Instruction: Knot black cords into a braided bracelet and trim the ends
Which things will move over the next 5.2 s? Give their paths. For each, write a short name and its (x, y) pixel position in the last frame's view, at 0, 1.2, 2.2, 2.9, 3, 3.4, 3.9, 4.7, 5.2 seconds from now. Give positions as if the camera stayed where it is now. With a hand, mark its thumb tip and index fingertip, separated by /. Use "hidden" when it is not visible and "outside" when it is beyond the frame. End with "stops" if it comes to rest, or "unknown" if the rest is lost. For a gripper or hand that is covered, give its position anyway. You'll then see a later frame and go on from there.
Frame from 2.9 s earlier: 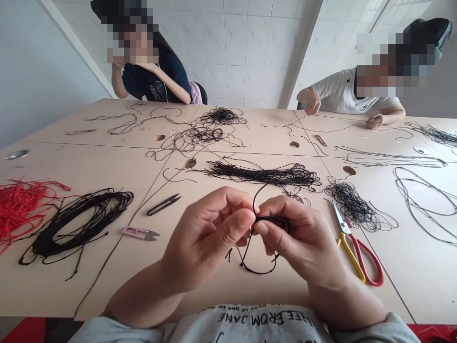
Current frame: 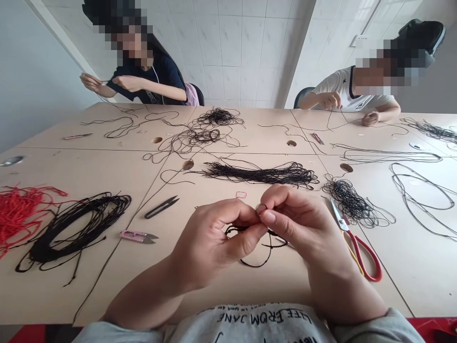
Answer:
black braided cord bracelet: (256, 236) (250, 228) (246, 216) (252, 227) (253, 225) (258, 227) (258, 229) (257, 229) (252, 229)
left hand: (264, 225)/(257, 240) (251, 217)/(252, 225) (248, 197)/(243, 210) (251, 209)/(243, 228) (246, 207)/(242, 225) (253, 212)/(252, 222) (256, 218)/(256, 227) (256, 214)/(255, 229) (253, 211)/(253, 223)
right hand: (259, 215)/(261, 215) (256, 225)/(254, 227) (263, 213)/(248, 221) (270, 207)/(267, 209) (270, 203)/(261, 206) (253, 226)/(262, 214) (254, 216)/(261, 208) (259, 213)/(250, 217) (256, 216)/(248, 217)

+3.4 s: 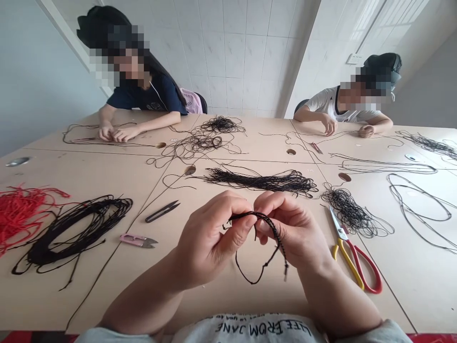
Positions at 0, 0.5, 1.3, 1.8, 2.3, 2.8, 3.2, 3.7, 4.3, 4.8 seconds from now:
black braided cord bracelet: (260, 232) (260, 233) (258, 234) (254, 234) (260, 236) (267, 238) (268, 239) (268, 242) (266, 243) (264, 241)
left hand: (255, 217)/(254, 227) (258, 222)/(258, 231) (258, 219)/(256, 234) (255, 217)/(254, 228) (271, 246)/(267, 241) (264, 263)/(284, 240) (262, 263)/(280, 253) (276, 250)/(279, 248) (273, 251)/(274, 250) (263, 242)/(267, 233)
right hand: (255, 230)/(264, 219) (256, 220)/(263, 213) (260, 218)/(253, 221) (258, 221)/(250, 221) (265, 203)/(267, 214) (274, 203)/(277, 215) (279, 202)/(284, 214) (275, 209)/(275, 220) (271, 201)/(278, 216) (265, 200)/(270, 213)

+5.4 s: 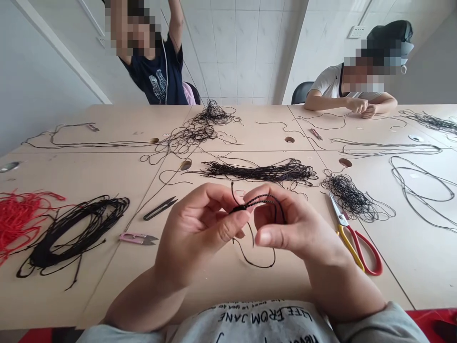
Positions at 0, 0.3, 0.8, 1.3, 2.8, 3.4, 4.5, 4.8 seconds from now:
black braided cord bracelet: (256, 217) (255, 226) (252, 232) (255, 236) (248, 226) stops
left hand: (251, 215)/(242, 210) (247, 210)/(241, 222) (248, 206)/(242, 222) (244, 212)/(244, 224) (240, 226)/(238, 218) (235, 224)/(239, 212) (241, 228)/(235, 220) (238, 225)/(237, 220)
right hand: (250, 236)/(246, 212) (239, 234)/(250, 224) (239, 236)/(250, 236) (237, 253)/(256, 236) (255, 216)/(252, 228) (247, 221)/(244, 231) (237, 245)/(252, 234) (242, 232)/(247, 231)

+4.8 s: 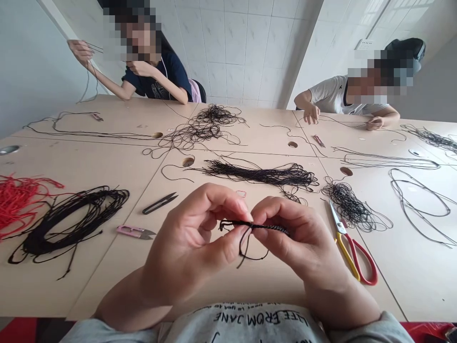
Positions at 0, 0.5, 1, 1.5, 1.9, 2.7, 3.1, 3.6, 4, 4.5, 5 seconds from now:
left hand: (244, 225)/(246, 219) (247, 232)/(256, 228) (250, 232)/(254, 228) (249, 221)/(237, 213) (252, 213)/(237, 207) (258, 220)/(247, 207) (248, 209)/(240, 209) (255, 220)/(253, 211) (254, 226)/(250, 218) (254, 224)/(252, 213) (260, 229)/(254, 217)
right hand: (247, 232)/(252, 232) (255, 228)/(255, 233) (260, 220)/(261, 229) (261, 222)/(259, 212) (264, 219)/(274, 203) (258, 209)/(263, 214) (246, 230)/(257, 230) (255, 211)/(259, 219) (257, 215)/(257, 226) (257, 219)/(260, 211) (259, 212)/(265, 222)

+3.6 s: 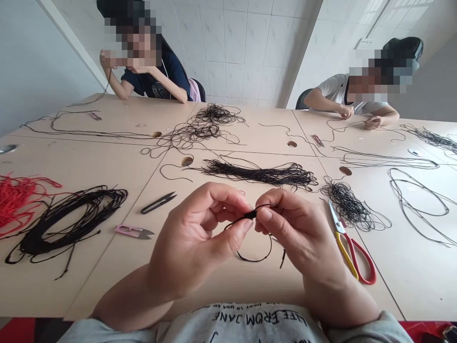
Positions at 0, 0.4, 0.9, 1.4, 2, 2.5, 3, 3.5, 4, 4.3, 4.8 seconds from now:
black braided cord bracelet: (254, 225) (251, 226) (253, 227) (254, 231) (259, 217) (249, 221) (256, 217) (243, 212) (247, 213) (248, 220) (247, 221)
left hand: (252, 220)/(250, 210) (252, 226)/(247, 217) (251, 224)/(249, 212) (258, 229)/(251, 217) (245, 203)/(238, 192) (234, 195)/(222, 183) (243, 202)/(240, 188) (233, 196)/(231, 180) (243, 201)/(240, 187) (260, 209)/(249, 190) (256, 214)/(251, 191)
right hand: (253, 211)/(257, 219) (254, 214)/(254, 225) (254, 218)/(257, 211) (256, 212)/(262, 222) (233, 231)/(248, 221) (230, 243)/(251, 239) (242, 227)/(257, 232) (253, 219)/(249, 221) (263, 208)/(259, 209) (256, 207)/(249, 205) (256, 208)/(250, 204)

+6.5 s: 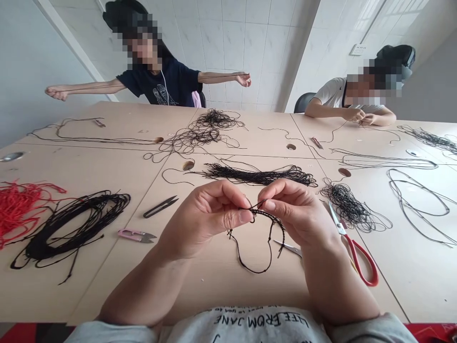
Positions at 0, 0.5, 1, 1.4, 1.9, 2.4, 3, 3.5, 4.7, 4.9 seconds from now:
black braided cord bracelet: (257, 227) (257, 225) (254, 225) (254, 224) (256, 225) (254, 226) (249, 219) (248, 219) (226, 225) (226, 231)
left hand: (257, 215)/(246, 208) (256, 212)/(245, 208) (257, 213)/(244, 206) (257, 216)/(246, 206) (261, 219)/(247, 208) (261, 218)/(246, 207) (253, 200)/(243, 196) (259, 199)/(248, 197) (222, 174)/(221, 195) (231, 182)/(225, 202)
right hand: (261, 206)/(266, 203) (261, 207)/(265, 207) (260, 205)/(263, 206) (256, 208)/(260, 210) (254, 213)/(261, 207) (254, 212)/(262, 202) (250, 214)/(247, 186) (260, 206)/(248, 210) (252, 238)/(244, 255) (254, 238)/(246, 220)

